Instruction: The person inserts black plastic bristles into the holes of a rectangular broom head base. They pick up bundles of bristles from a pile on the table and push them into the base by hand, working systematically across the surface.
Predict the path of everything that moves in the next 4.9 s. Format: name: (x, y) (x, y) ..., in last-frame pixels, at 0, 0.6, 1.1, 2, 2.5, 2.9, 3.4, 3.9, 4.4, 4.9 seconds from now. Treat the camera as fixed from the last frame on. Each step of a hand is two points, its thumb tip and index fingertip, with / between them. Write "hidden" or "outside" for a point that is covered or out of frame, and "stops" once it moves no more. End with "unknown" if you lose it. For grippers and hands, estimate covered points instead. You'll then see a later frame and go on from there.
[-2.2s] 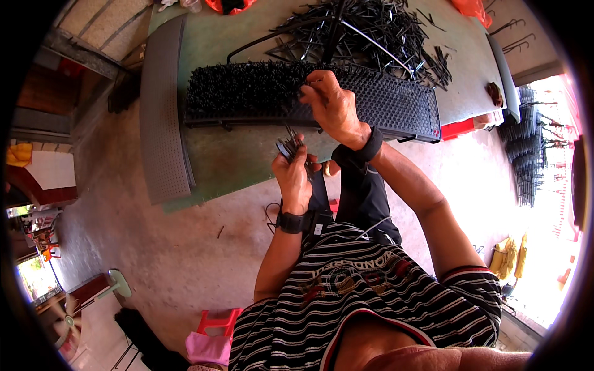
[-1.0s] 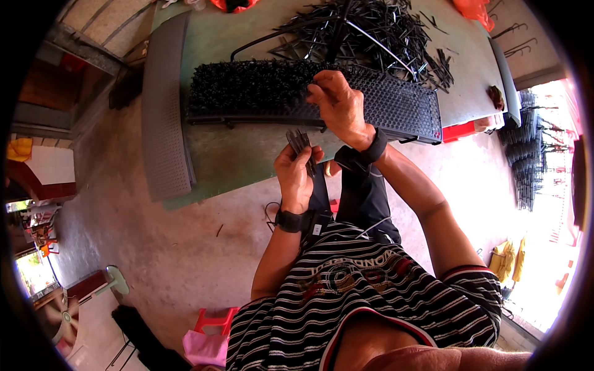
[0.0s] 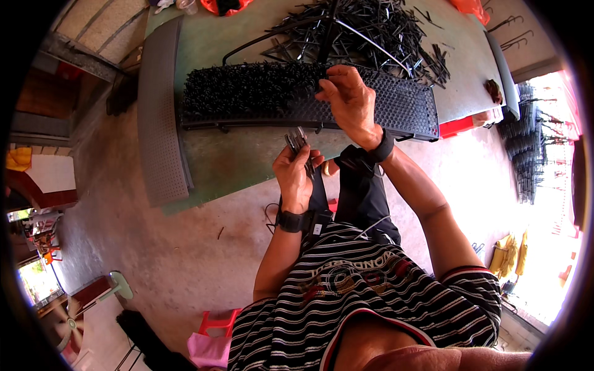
bundle of black plastic bristles: (298, 145) (297, 146) (295, 146) (303, 145) (305, 150) (301, 143) (296, 145) (303, 143) (292, 146) (307, 154)
left hand: (307, 144)/(307, 141) (305, 143)/(304, 139) (299, 146)/(301, 142) (302, 146)/(305, 137) (301, 144)/(306, 138) (305, 142)/(306, 138) (300, 143)/(301, 136) (309, 144)/(309, 135) (293, 146)/(293, 137) (303, 148)/(306, 139)
right hand: (324, 81)/(327, 75) (306, 128)/(310, 122) (315, 90)/(320, 79) (324, 165)/(312, 158) (312, 136)/(313, 133) (333, 99)/(331, 92) (325, 82)/(326, 77) (322, 103)/(321, 100) (312, 97)/(312, 88) (303, 140)/(302, 131)

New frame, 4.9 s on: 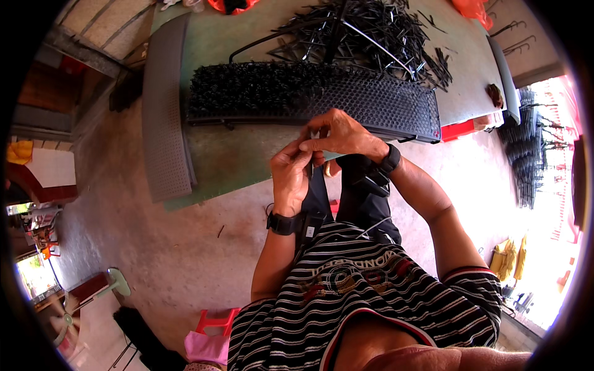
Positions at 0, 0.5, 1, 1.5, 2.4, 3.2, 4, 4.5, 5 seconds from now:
left hand: (308, 146)/(311, 138) (296, 146)/(297, 139) (296, 148)/(297, 140) (295, 149)/(296, 140) (294, 149)/(293, 139) (370, 130)/(368, 97) (358, 128)/(374, 94) (356, 134)/(378, 96) (357, 139)/(378, 101)
right hand: (308, 139)/(307, 130) (321, 103)/(320, 94) (304, 106)/(303, 100) (297, 111)/(296, 100) (324, 109)/(323, 99) (413, 112)/(428, 106) (412, 112)/(425, 104) (475, 112)/(481, 113) (440, 54)/(450, 52)

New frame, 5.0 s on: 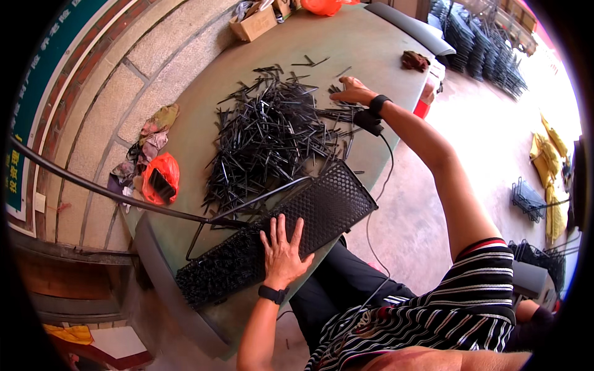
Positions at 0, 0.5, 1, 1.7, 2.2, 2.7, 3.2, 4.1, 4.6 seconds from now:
right hand: (331, 99)/(341, 80) (298, 106)/(307, 86) (301, 105)/(310, 94) (289, 105)/(305, 94) (288, 104)/(304, 98) (285, 104)/(298, 106) (314, 109)/(314, 101) (324, 124)/(330, 110) (324, 122)/(330, 111)

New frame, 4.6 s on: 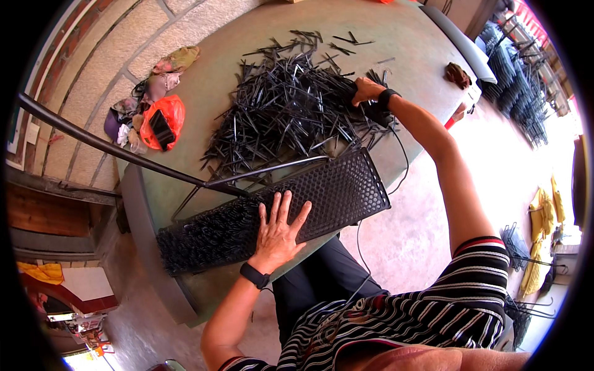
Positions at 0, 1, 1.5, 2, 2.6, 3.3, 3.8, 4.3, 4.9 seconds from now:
bundle of black plastic bristles: (351, 90) (346, 69) (345, 68) (318, 79) (303, 83) (296, 92) (286, 88) (309, 121) (203, 285)
right hand: (353, 105)/(362, 95) (367, 79)/(360, 71) (342, 84)/(351, 75) (323, 104)/(323, 95) (311, 104)/(306, 85) (317, 98)/(306, 87) (318, 107)/(309, 95) (428, 133)/(420, 118) (267, 320)/(255, 290)

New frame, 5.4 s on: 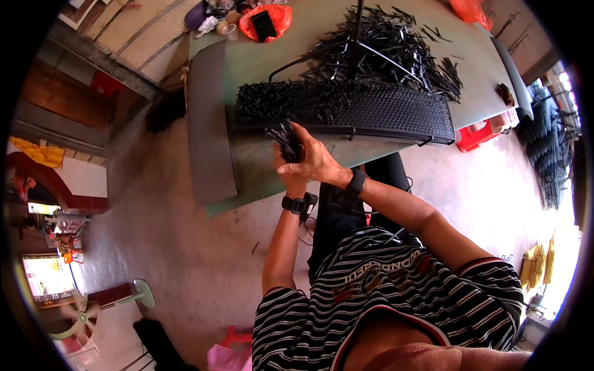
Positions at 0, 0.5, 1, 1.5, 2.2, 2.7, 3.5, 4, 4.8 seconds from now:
bundle of black plastic bristles: (289, 143) (292, 146) (289, 151) (284, 147) (350, 165) (368, 152) (365, 149) (367, 145) (371, 146)
left hand: (301, 147)/(292, 142) (300, 147)/(288, 139) (301, 149)/(284, 139) (301, 151)/(291, 140) (359, 177)/(370, 159) (378, 159)/(383, 149) (378, 159)/(379, 145) (381, 153)/(379, 141) (386, 153)/(385, 146)
right hand: (280, 175)/(294, 124) (282, 159)/(288, 143) (283, 162)/(287, 139) (293, 162)/(295, 130) (351, 133)/(348, 137) (372, 120)/(369, 121) (376, 106)/(374, 111) (394, 94)/(390, 97) (394, 127)/(394, 119)

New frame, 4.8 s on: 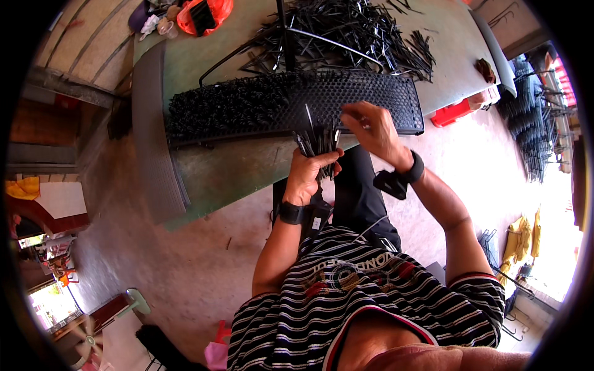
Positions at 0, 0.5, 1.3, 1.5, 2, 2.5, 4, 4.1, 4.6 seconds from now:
bundle of black plastic bristles: (318, 147) (318, 150) (296, 146) (300, 146) (291, 146) (288, 146) (295, 144) (296, 144) (300, 142)
left hand: (337, 154)/(336, 146) (335, 159)/(334, 147) (309, 145)/(311, 142) (317, 150)/(315, 142) (310, 149)/(306, 143) (307, 148)/(304, 142) (318, 145)/(311, 137) stops
right hand: (344, 124)/(345, 114) (353, 72)/(347, 79) (331, 144)/(328, 136) (317, 125)/(319, 135) (322, 75)/(327, 66) (309, 74)/(311, 71) (316, 112)/(317, 114) (326, 92)/(325, 94) (321, 103)/(322, 108)

